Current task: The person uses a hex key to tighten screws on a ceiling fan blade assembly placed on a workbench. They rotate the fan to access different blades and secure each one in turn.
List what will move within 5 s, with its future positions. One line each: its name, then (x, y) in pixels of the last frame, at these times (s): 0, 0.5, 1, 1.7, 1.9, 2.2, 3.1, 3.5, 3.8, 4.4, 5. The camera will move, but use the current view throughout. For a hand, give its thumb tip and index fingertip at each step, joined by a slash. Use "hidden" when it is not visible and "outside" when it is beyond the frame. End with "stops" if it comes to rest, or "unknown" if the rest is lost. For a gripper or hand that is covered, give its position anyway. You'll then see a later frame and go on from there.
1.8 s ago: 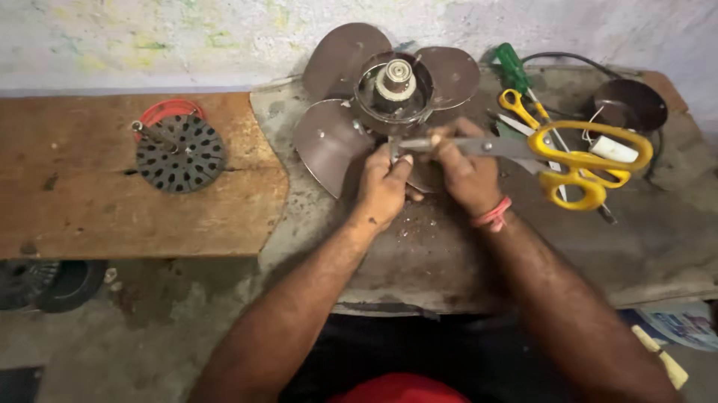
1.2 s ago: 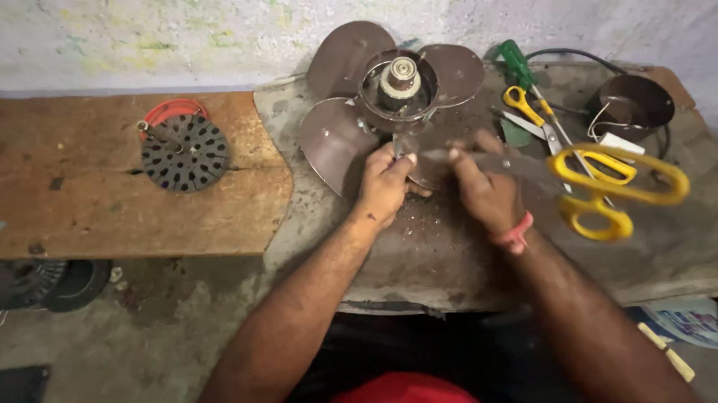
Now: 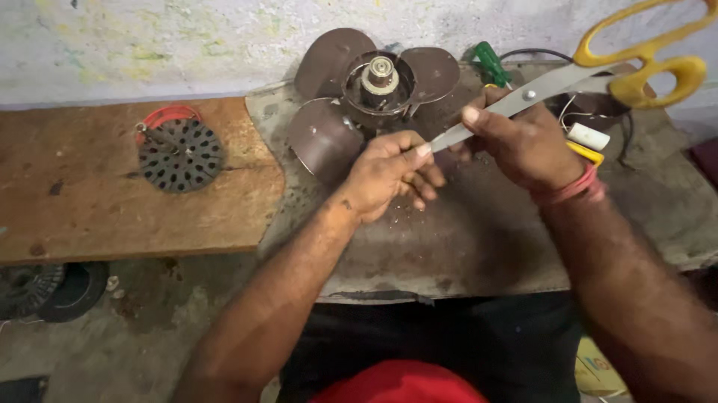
brown four-blade fan assembly: (377, 95) (377, 95) (372, 97) (378, 94) (379, 95) (380, 93) (346, 98) (333, 95) (326, 91) (331, 91) (334, 91)
large yellow-handled scissors: (567, 81) (534, 104) (543, 171) (529, 196) (520, 188) (526, 183) (511, 171) (487, 140) (487, 160) (487, 149) (480, 177)
left hand: (424, 148)/(427, 161) (413, 133)/(408, 157) (402, 154)/(406, 165) (421, 160)/(420, 148) (421, 162)/(419, 146) (424, 161)/(421, 152) (415, 153)/(412, 143) (401, 130)/(397, 119) (386, 123)/(388, 118) (389, 126)/(387, 123) (383, 122)/(388, 123)
right hand: (470, 116)/(461, 125) (450, 166)/(436, 121) (470, 151)/(470, 144) (466, 159)/(464, 152) (463, 158)/(460, 152) (468, 159)/(462, 149) (456, 143)/(456, 138) (430, 111)/(425, 108) (431, 136)/(432, 133) (430, 134)/(428, 131) (421, 144)/(420, 135)

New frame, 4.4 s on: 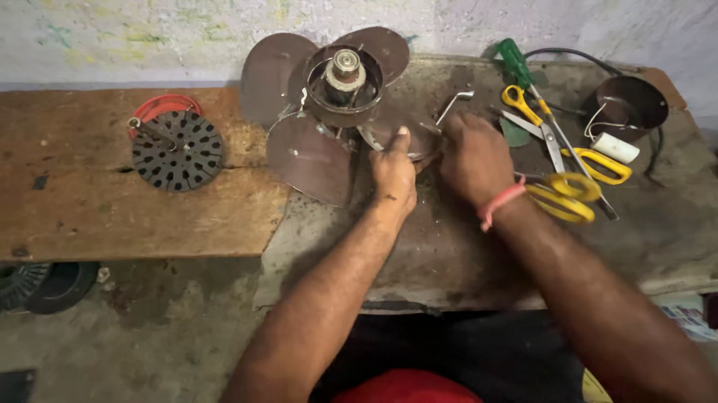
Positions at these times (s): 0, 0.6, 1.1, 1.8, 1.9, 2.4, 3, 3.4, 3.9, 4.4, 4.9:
large yellow-handled scissors: (514, 170) (504, 202) (515, 169) (514, 171) (503, 194) (512, 188) (506, 192) (500, 195) (510, 176) (502, 187) (507, 195)
left hand: (403, 132)/(401, 127) (397, 128)/(402, 127) (383, 131)/(401, 130) stops
right hand: (450, 148)/(448, 144) (440, 159)/(440, 149) (439, 158)/(437, 153) (442, 159)/(442, 148) (444, 162)/(441, 151) (439, 154)/(436, 146) (437, 164)/(434, 152) (433, 160)/(431, 142) (433, 162)/(435, 149) (427, 169)/(429, 156) (432, 171)/(433, 152)

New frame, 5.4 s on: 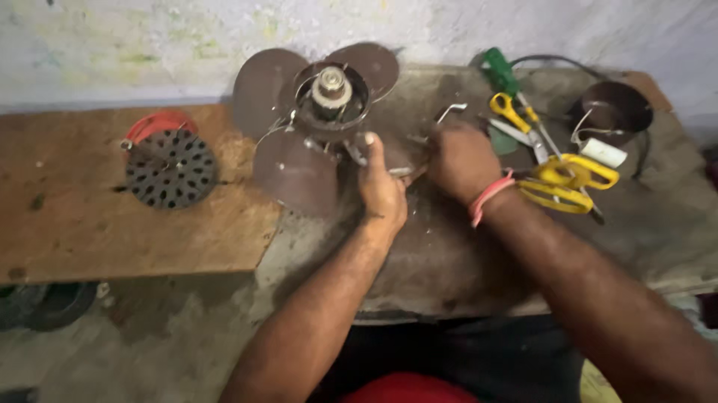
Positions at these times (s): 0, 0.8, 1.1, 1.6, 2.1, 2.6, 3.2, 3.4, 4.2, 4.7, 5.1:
brown four-blade fan assembly: (330, 101) (333, 104) (332, 101) (331, 100) (333, 99) (333, 101) (333, 104) (337, 99) (369, 98) (368, 97) (382, 104)
large yellow-handled scissors: (503, 172) (505, 177) (503, 171) (499, 169) (505, 164) (497, 197) (522, 183) (526, 181) (502, 178) (501, 174) (497, 184)
left hand: (370, 139)/(384, 139) (371, 139)/(383, 135) (370, 139)/(384, 132) (375, 141)/(381, 140) (375, 142)/(378, 138) (372, 141)/(382, 136) (389, 148)/(384, 133) (385, 156)/(387, 138) (373, 141)/(382, 141) stops
right hand: (424, 167)/(424, 148) (423, 172)/(421, 148) (432, 162)/(431, 150) (429, 156)/(420, 140) (430, 153)/(425, 140) (424, 177)/(422, 167) (458, 149)/(461, 143) (461, 155)/(459, 146) (434, 160)/(431, 158) (428, 172)/(424, 170) (418, 191)/(415, 187)

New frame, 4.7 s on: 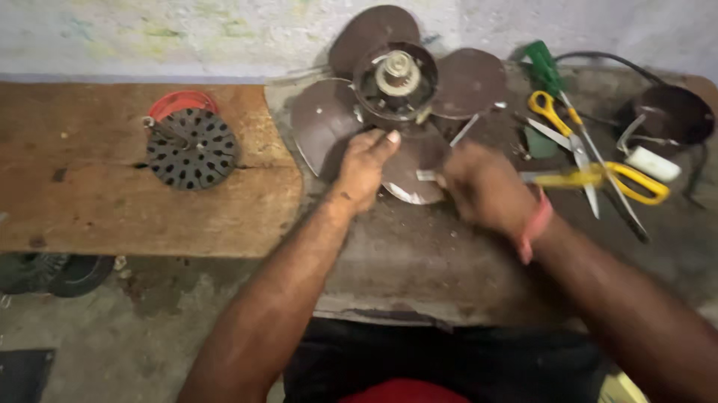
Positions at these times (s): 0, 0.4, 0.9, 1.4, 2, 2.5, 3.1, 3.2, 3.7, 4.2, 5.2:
brown four-blade fan assembly: (395, 92) (409, 100) (410, 95) (417, 100) stops
large yellow-handled scissors: (530, 178) (525, 188) (520, 168) (496, 157) (524, 178) (516, 178) (500, 180) (501, 190) (507, 185) (515, 189) (514, 166)
right hand: (451, 172)/(448, 169) (440, 191)/(438, 186) (434, 189)/(432, 186) (426, 194)/(421, 188) (452, 218)/(432, 202) (437, 214)/(429, 203) (417, 176)/(415, 170) (418, 182)/(416, 179) (427, 183)/(425, 179) stops

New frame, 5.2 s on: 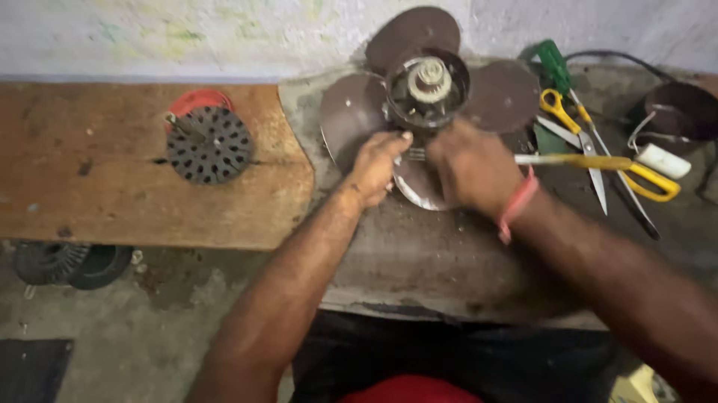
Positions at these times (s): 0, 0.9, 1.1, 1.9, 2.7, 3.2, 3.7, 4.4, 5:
large yellow-handled scissors: (525, 160) (526, 193) (523, 171) (516, 207) (507, 199) (507, 202) (474, 192) (477, 194) (482, 190)
left hand: (406, 134)/(413, 142) (407, 133)/(416, 141) (406, 131)/(418, 147) (402, 127)/(422, 145) (397, 121)/(423, 140) (401, 137)/(410, 142) (395, 124)/(408, 151) (399, 120)/(404, 151) (399, 122)/(402, 152)
right hand: (441, 177)/(438, 170) (440, 189)/(436, 182) (438, 183)/(436, 176) (431, 184)/(431, 178) (435, 173)/(426, 161) (453, 194)/(440, 174) (437, 176)/(434, 167) (439, 171)/(436, 162) (442, 171)/(435, 159)

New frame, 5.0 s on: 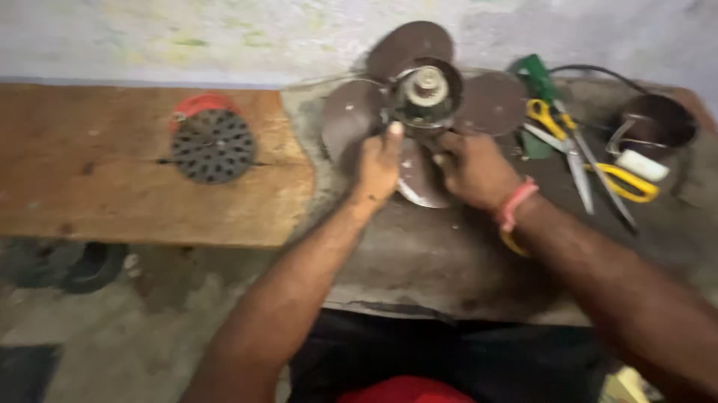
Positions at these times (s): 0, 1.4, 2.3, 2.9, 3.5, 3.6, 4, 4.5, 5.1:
large yellow-handled scissors: (473, 185) (470, 191) (482, 200) (488, 201) (487, 194) (479, 220) (524, 218) (584, 224) (698, 218)
left hand: (397, 122)/(398, 151) (393, 123)/(391, 152) (394, 122)/(393, 154) (396, 123)/(397, 152) (392, 123)/(395, 152) (391, 123)/(395, 150) (395, 134)/(391, 131) (508, 201)/(503, 190) (552, 184)/(543, 149)
right hand: (437, 167)/(430, 157) (433, 166)/(431, 157) (440, 169)/(438, 164) (446, 172)/(447, 170) (441, 174)/(442, 173) (437, 188)/(440, 187) (487, 192)/(479, 185) (535, 208)/(522, 212) (607, 199)/(602, 193)

